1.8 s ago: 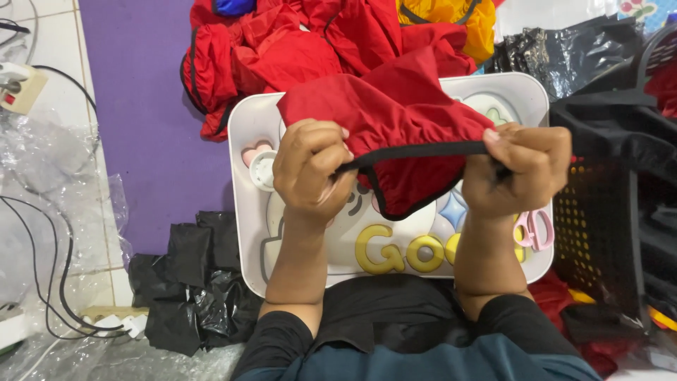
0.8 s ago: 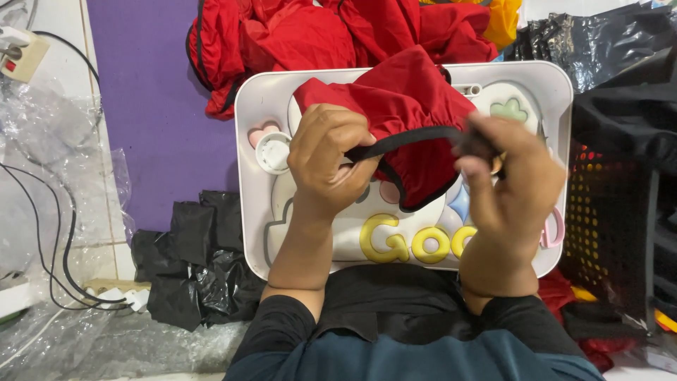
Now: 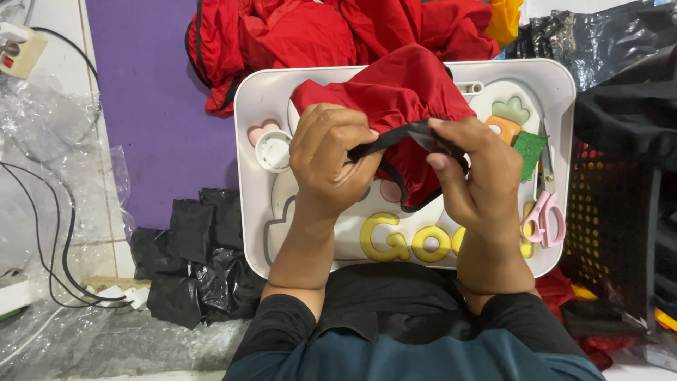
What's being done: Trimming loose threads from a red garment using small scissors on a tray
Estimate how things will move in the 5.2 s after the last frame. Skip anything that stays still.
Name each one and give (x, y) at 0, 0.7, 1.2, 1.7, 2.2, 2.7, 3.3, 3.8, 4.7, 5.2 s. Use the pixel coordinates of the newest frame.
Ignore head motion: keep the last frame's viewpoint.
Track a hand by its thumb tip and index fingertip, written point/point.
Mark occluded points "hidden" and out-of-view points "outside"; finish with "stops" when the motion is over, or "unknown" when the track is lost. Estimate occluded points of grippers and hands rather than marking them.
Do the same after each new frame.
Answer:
red garment with black trim: (398, 112) (404, 116) (401, 114) (401, 113) (402, 114) (411, 109) (406, 110) (405, 104) (395, 106) (398, 104)
small black thread snips: (436, 143) (461, 119) (423, 119) (432, 116) (469, 111) (459, 161) (467, 169) (446, 173) (451, 146) (420, 134)
left hand: (371, 113)/(378, 140) (393, 127)/(400, 123) (385, 120)/(391, 118) (375, 115)/(384, 115) (375, 116)/(386, 113) (411, 139)/(409, 129) (421, 158)/(417, 152) (407, 140)/(411, 145) (390, 124)/(393, 113) (378, 113)/(386, 102)
right hand: (431, 148)/(426, 122) (443, 122)/(459, 83) (419, 128)/(424, 95) (429, 126)/(435, 95) (461, 124)/(470, 91) (435, 124)/(450, 116) (447, 127)/(446, 119) (425, 147)/(432, 127) (409, 146)/(433, 111) (412, 141)/(421, 113)

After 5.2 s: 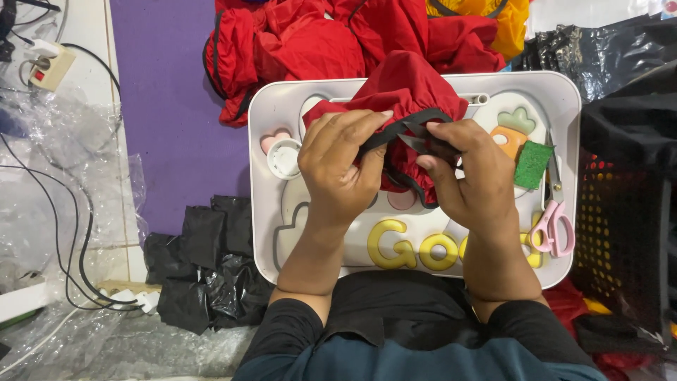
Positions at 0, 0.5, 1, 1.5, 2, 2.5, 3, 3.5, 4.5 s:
red garment with black trim: (406, 114) (402, 110) (408, 111) (406, 113) (406, 118) (411, 135) (408, 130) stops
small black thread snips: (428, 143) (425, 145) (431, 149) (424, 149) (467, 162) (481, 148) (468, 145) (447, 126) (458, 132)
left hand: (386, 123)/(394, 113) (385, 122)/(393, 112) (387, 124)/(400, 121) (384, 125)/(395, 122) (404, 140)/(406, 138) (400, 149)/(415, 161) (419, 159)/(424, 158) (402, 160)/(398, 167) (387, 139)/(399, 144)
right hand: (420, 150)/(429, 122) (417, 153)/(428, 130) (423, 156)/(434, 129) (420, 155)/(426, 137) (426, 149)/(446, 126) (448, 143)/(434, 154) (439, 137)/(433, 137) (446, 147)/(441, 117) (444, 141)/(456, 114)

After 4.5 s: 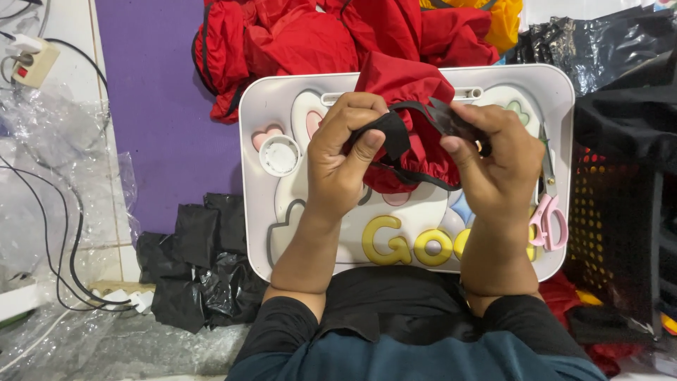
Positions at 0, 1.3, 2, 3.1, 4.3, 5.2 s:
red garment with black trim: (406, 119) (404, 108) (411, 123) (414, 133) (401, 125) (410, 129)
small black thread snips: (455, 124) (456, 173) (483, 166) (482, 158) (460, 165) (462, 179)
left hand: (383, 131)/(395, 136) (421, 151)/(428, 144) (394, 138)/(388, 119) (401, 144)/(399, 118) (367, 135)/(364, 136) (408, 138)/(402, 128)
right hand: (440, 133)/(452, 105) (423, 152)/(434, 136) (441, 131)/(455, 121) (439, 135)/(436, 125) (451, 130)/(463, 122) (449, 134)/(466, 133)

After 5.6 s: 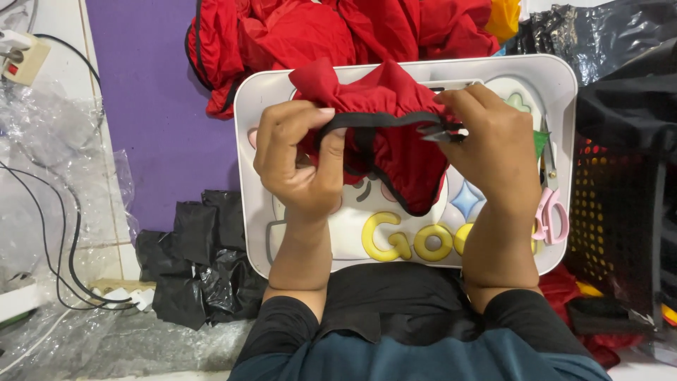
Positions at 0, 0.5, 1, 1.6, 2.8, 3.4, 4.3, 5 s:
red garment with black trim: (387, 129) (381, 131) (397, 127) (402, 129) (398, 148) (397, 149) (408, 120) (406, 156)
small black thread snips: (444, 132) (458, 146) (443, 178) (444, 176) (548, 123) (467, 136) (515, 152) (520, 128)
left hand: (344, 125)/(334, 114) (337, 118)/(332, 119) (382, 133)/(384, 133) (385, 128)/(394, 138) (304, 123)/(317, 140) (358, 123)/(365, 113) (337, 131)/(325, 155) (337, 123)/(351, 145)
right hand: (437, 129)/(438, 100) (422, 124)/(438, 103) (427, 121)/(428, 128) (439, 124)/(445, 127) (508, 105)/(504, 113) (439, 110)/(444, 110) (510, 110)/(529, 121) (476, 131)/(469, 126)

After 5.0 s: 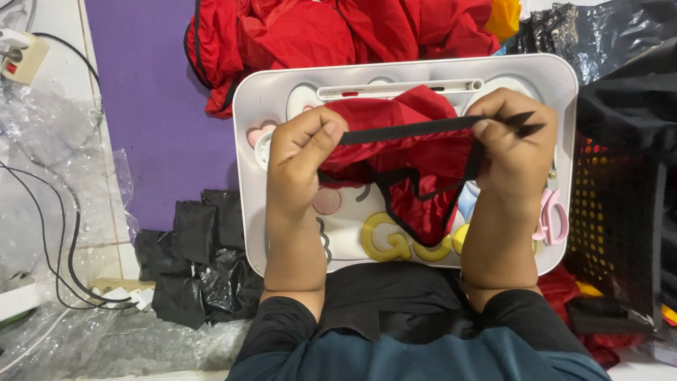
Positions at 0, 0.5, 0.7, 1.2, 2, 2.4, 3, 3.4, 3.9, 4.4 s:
red garment with black trim: (404, 155) (404, 159) (394, 155) (376, 158) (404, 143) (408, 142) (409, 154) (412, 153) (410, 152) (409, 147)
small black thread snips: (518, 126) (482, 130) (485, 119) (487, 140) (490, 176) (518, 149) (541, 102) (524, 111) (502, 119) (499, 122)
left hand: (334, 122)/(349, 144) (353, 118)/(360, 128) (326, 106)/(325, 97) (314, 112)/(304, 103) (320, 121)/(321, 128) (330, 119)/(331, 114) (331, 133)/(334, 142) (357, 133)/(361, 116) (345, 119)/(348, 105) (325, 112)/(324, 99)
right hand: (475, 129)/(468, 124) (454, 116)/(445, 106) (456, 109)/(447, 101) (434, 128)/(423, 118) (479, 106)/(485, 127) (474, 111)/(485, 114) (494, 96)/(492, 103) (478, 100)/(486, 100) (459, 92)/(467, 92) (452, 94)/(466, 91)

